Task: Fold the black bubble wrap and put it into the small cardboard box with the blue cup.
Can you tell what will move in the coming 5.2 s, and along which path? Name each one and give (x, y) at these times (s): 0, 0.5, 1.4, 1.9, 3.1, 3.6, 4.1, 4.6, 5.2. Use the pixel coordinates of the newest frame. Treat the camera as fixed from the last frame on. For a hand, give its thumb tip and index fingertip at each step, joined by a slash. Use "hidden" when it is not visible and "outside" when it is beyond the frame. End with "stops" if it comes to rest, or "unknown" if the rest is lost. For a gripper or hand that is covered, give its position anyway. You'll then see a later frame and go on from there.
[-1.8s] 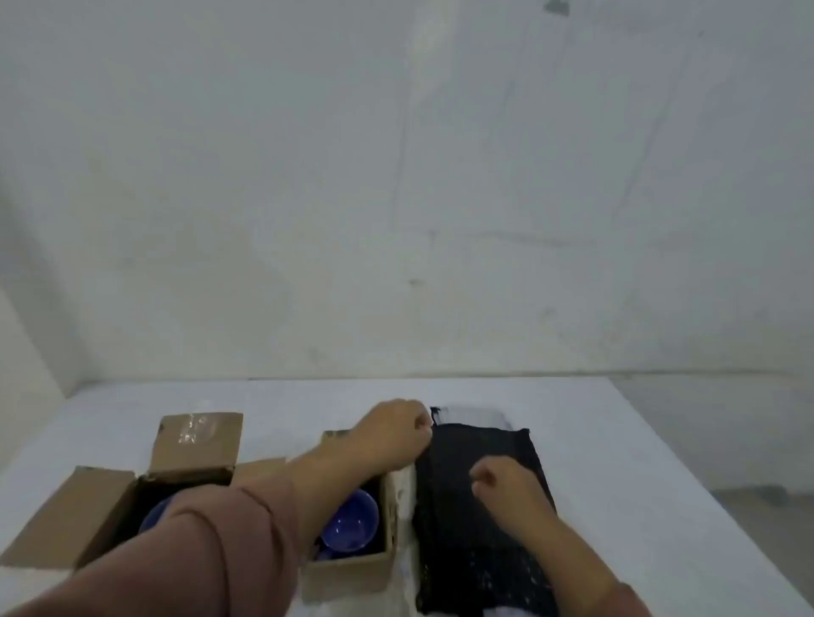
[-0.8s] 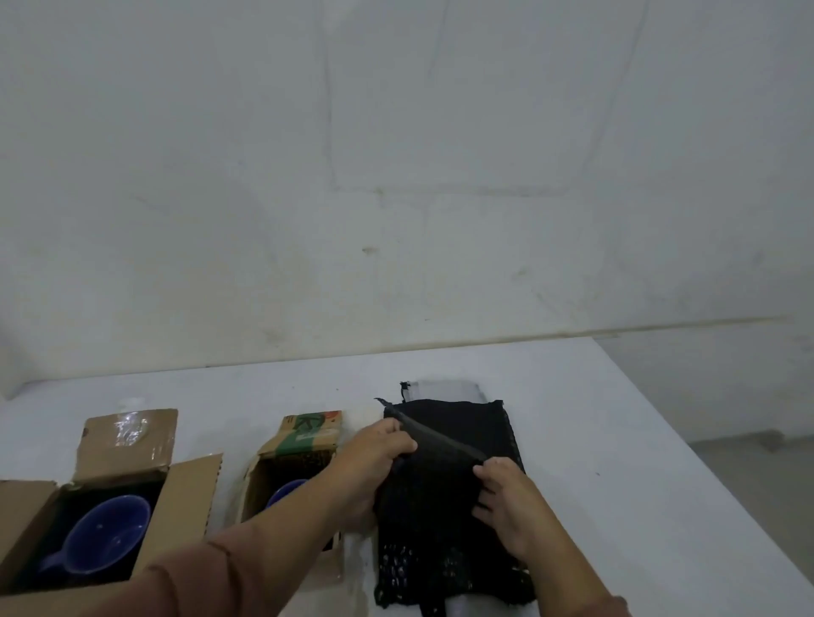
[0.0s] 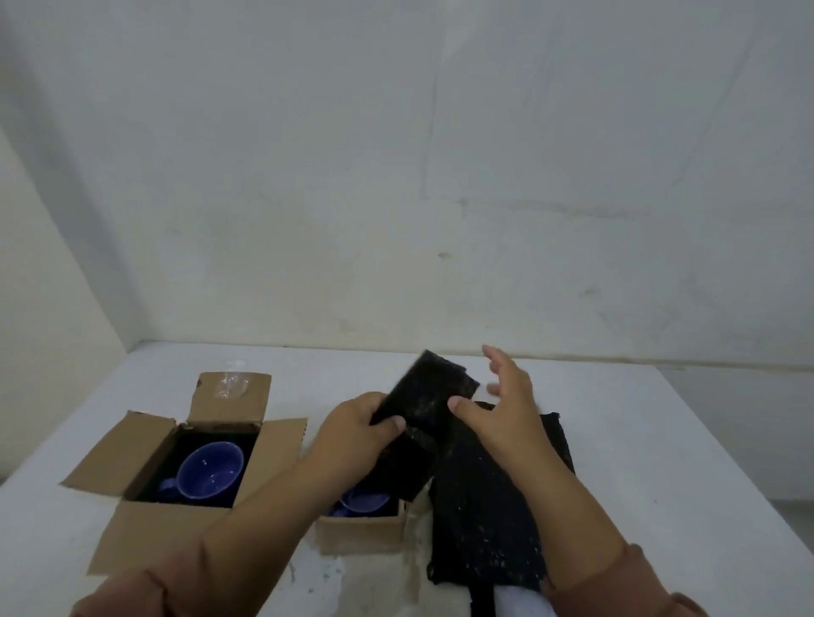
small black bubble wrap sheet: (417, 426) (376, 445) (370, 502) (368, 513) hidden hidden hidden hidden hidden
large black bubble wrap sheet: (487, 506) (487, 506) (487, 506) (487, 506) (487, 506) (518, 473) (503, 459) (422, 399) (385, 404)
left hand: (400, 412)/(405, 413) (351, 415)/(364, 410) (347, 502)/(364, 488) (347, 498)/(364, 500) (466, 501)/(459, 482) (479, 468)/(466, 471) (476, 438)/(483, 425) (378, 404)/(386, 365) (386, 381)/(387, 384)
right hand: (447, 395)/(468, 347) (417, 418)/(388, 421) (392, 486)/(370, 476) (392, 497)/(375, 512) (514, 535)/(505, 496) (513, 539)/(505, 495) (533, 474)/(541, 470) (501, 395)/(489, 373) (440, 336)/(441, 323)

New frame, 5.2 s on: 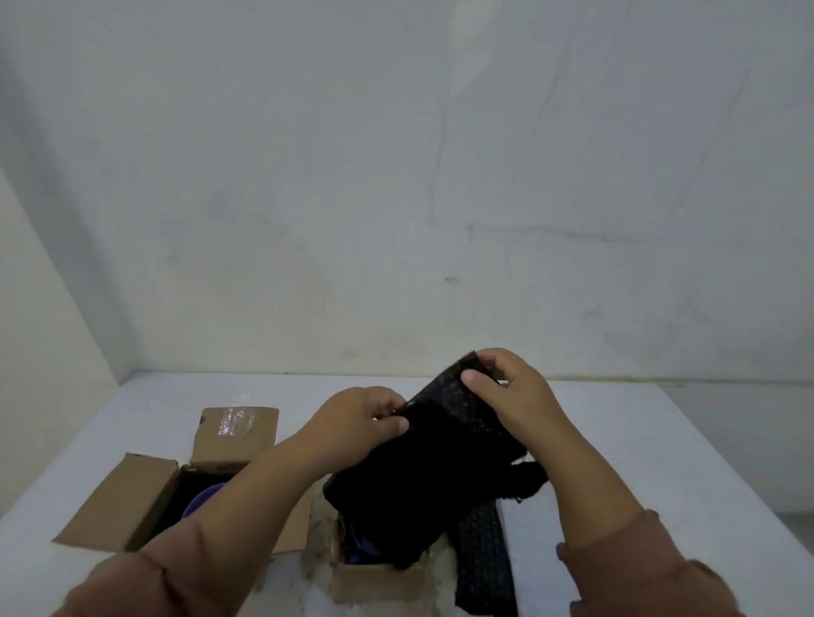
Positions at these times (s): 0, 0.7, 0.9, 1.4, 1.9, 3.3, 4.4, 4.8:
large black bubble wrap sheet: (432, 461) (391, 485) (395, 469) (389, 461) (382, 480) (376, 498) (402, 477) (392, 479)
left hand: (407, 419)/(409, 422) (347, 425)/(362, 440) (363, 463)/(366, 420) (337, 454)/(361, 449) (358, 493)/(361, 481) (356, 491)/(361, 481) (374, 486)/(388, 475) (520, 549)/(520, 536)
right hand: (462, 371)/(462, 358) (443, 443)/(422, 446) (434, 419)/(418, 423) (446, 449)/(415, 447) (405, 473)/(393, 437) (390, 476)/(387, 470) (451, 486)/(443, 481) (560, 561)/(543, 542)

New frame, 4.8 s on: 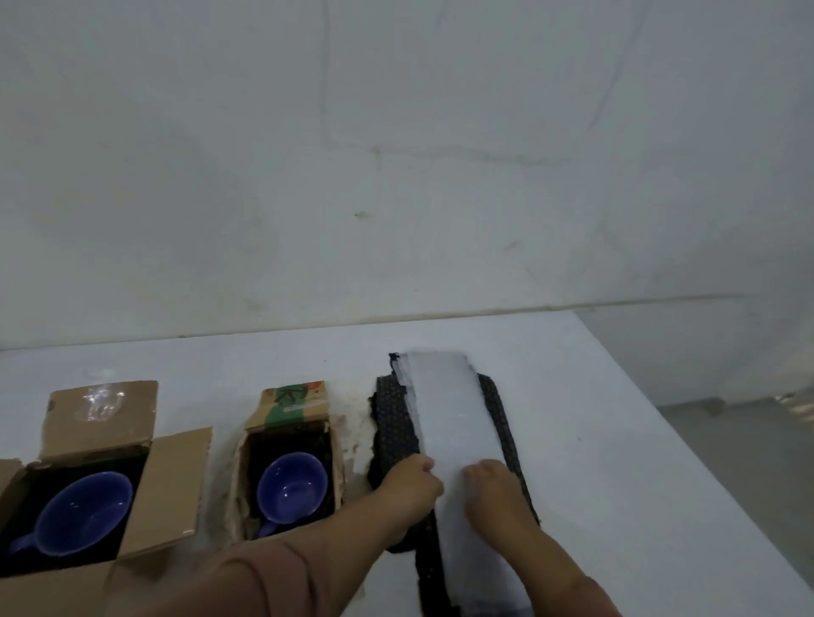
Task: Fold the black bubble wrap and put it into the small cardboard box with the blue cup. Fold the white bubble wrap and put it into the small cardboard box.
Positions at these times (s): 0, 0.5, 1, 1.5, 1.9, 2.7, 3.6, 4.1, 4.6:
white bubble wrap sheet: (458, 464) (459, 455) (456, 463) (391, 390) (319, 364) (292, 440) (295, 483) (292, 485) (287, 485)
left hand: (438, 485)/(440, 472) (443, 449)/(434, 446) (438, 444)/(425, 437) (359, 365)/(366, 344) (316, 380)/(322, 356) (254, 419)/(266, 416) (260, 488)/(260, 452) (256, 502)/(260, 455) (252, 501)/(252, 457)
right hand: (477, 488)/(463, 473) (466, 487)/(460, 485) (470, 461)/(469, 437) (426, 357)/(414, 330) (352, 308)/(357, 302) (332, 403)/(312, 402) (318, 435)/(307, 427) (328, 477)/(299, 435) (321, 486)/(297, 433)

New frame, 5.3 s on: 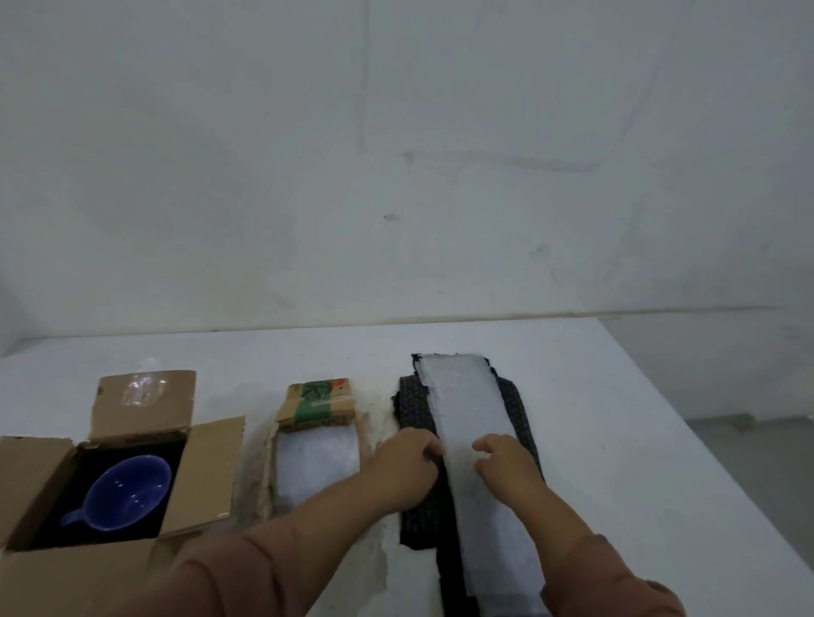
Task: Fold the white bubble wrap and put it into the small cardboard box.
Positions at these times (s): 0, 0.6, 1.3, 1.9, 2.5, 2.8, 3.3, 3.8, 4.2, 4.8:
white bubble wrap sheet: (477, 477) (476, 454) (477, 455) (433, 399) (358, 372) (347, 382) (339, 433) (314, 467) (320, 474) (313, 479)
left hand: (427, 460)/(441, 447) (468, 448)/(468, 451) (464, 442)/(464, 445) (396, 375)/(384, 324) (342, 361)/(347, 348) (323, 389)/(338, 351) (304, 391)/(324, 404) (282, 444)/(280, 402) (294, 458)/(302, 432) (288, 488)/(299, 445)
right hand: (479, 459)/(472, 441) (477, 480)/(469, 468) (468, 457)/(459, 444) (456, 363)/(458, 325) (386, 307)/(387, 291) (377, 377)/(364, 351) (369, 387)/(353, 393) (362, 438)/(338, 429) (363, 434)/(331, 422) (347, 468)/(325, 426)

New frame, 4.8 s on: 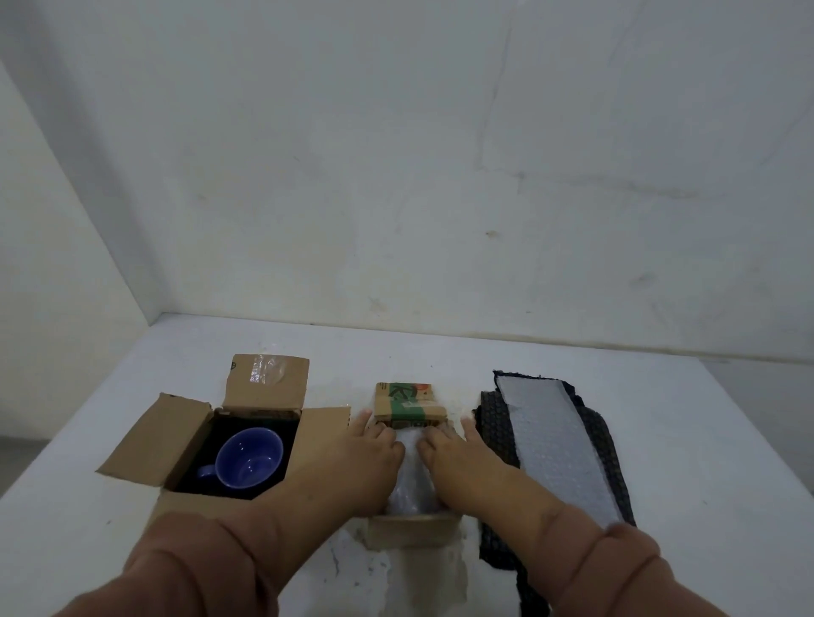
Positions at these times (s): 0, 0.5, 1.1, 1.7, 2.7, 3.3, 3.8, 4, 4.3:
white bubble wrap sheet: (560, 458) (560, 458) (560, 458) (587, 498) (580, 418) (474, 381) (453, 439) (429, 446) (436, 471)
left hand: (383, 481)/(394, 443) (378, 485)/(378, 446) (392, 452)/(398, 433) (538, 488)/(542, 488) (527, 382)/(522, 364) (450, 369)/(456, 362) (390, 378)/(410, 379) (402, 411)/(414, 407) (418, 420)/(432, 412)
right hand: (440, 473)/(419, 429) (441, 472)/(433, 425) (470, 457)/(461, 426) (560, 526)/(547, 502) (584, 387)/(572, 367) (486, 397)/(479, 369) (478, 401)/(470, 401) (478, 415)/(457, 411) (449, 429)/(441, 416)

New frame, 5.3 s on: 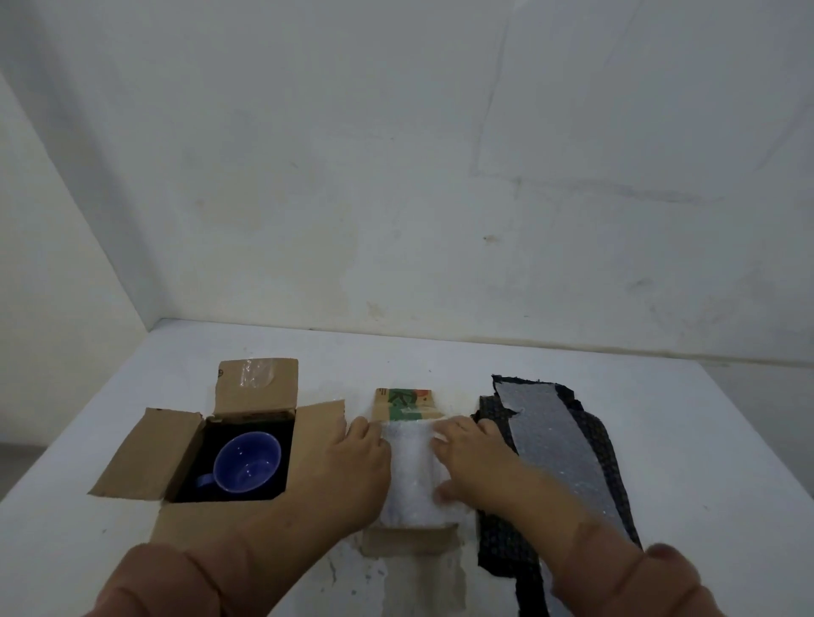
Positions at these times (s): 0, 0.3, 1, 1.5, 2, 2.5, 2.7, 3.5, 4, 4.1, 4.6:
white bubble wrap sheet: (563, 464) (563, 464) (563, 464) (584, 506) (606, 514) (579, 430) (561, 391) (477, 437) (442, 450) (428, 467) (420, 478)
left hand: (373, 472)/(378, 442) (375, 493)/(378, 446) (375, 490)/(386, 439) (543, 505)/(532, 500) (569, 476)/(556, 470) (516, 392)/(522, 377) (506, 372)/(495, 332) (415, 383)/(430, 366) (400, 407)/(406, 403) (395, 416)/(385, 402) (390, 459)/(400, 422)
right hand: (433, 489)/(432, 437) (435, 506)/(426, 434) (434, 507)/(427, 435) (567, 533)/(566, 515) (601, 495)/(597, 468) (590, 393)/(581, 380) (575, 344)/(585, 345) (502, 397)/(499, 391) (478, 396)/(465, 377) (461, 439)/(452, 393) (450, 443)/(435, 413)

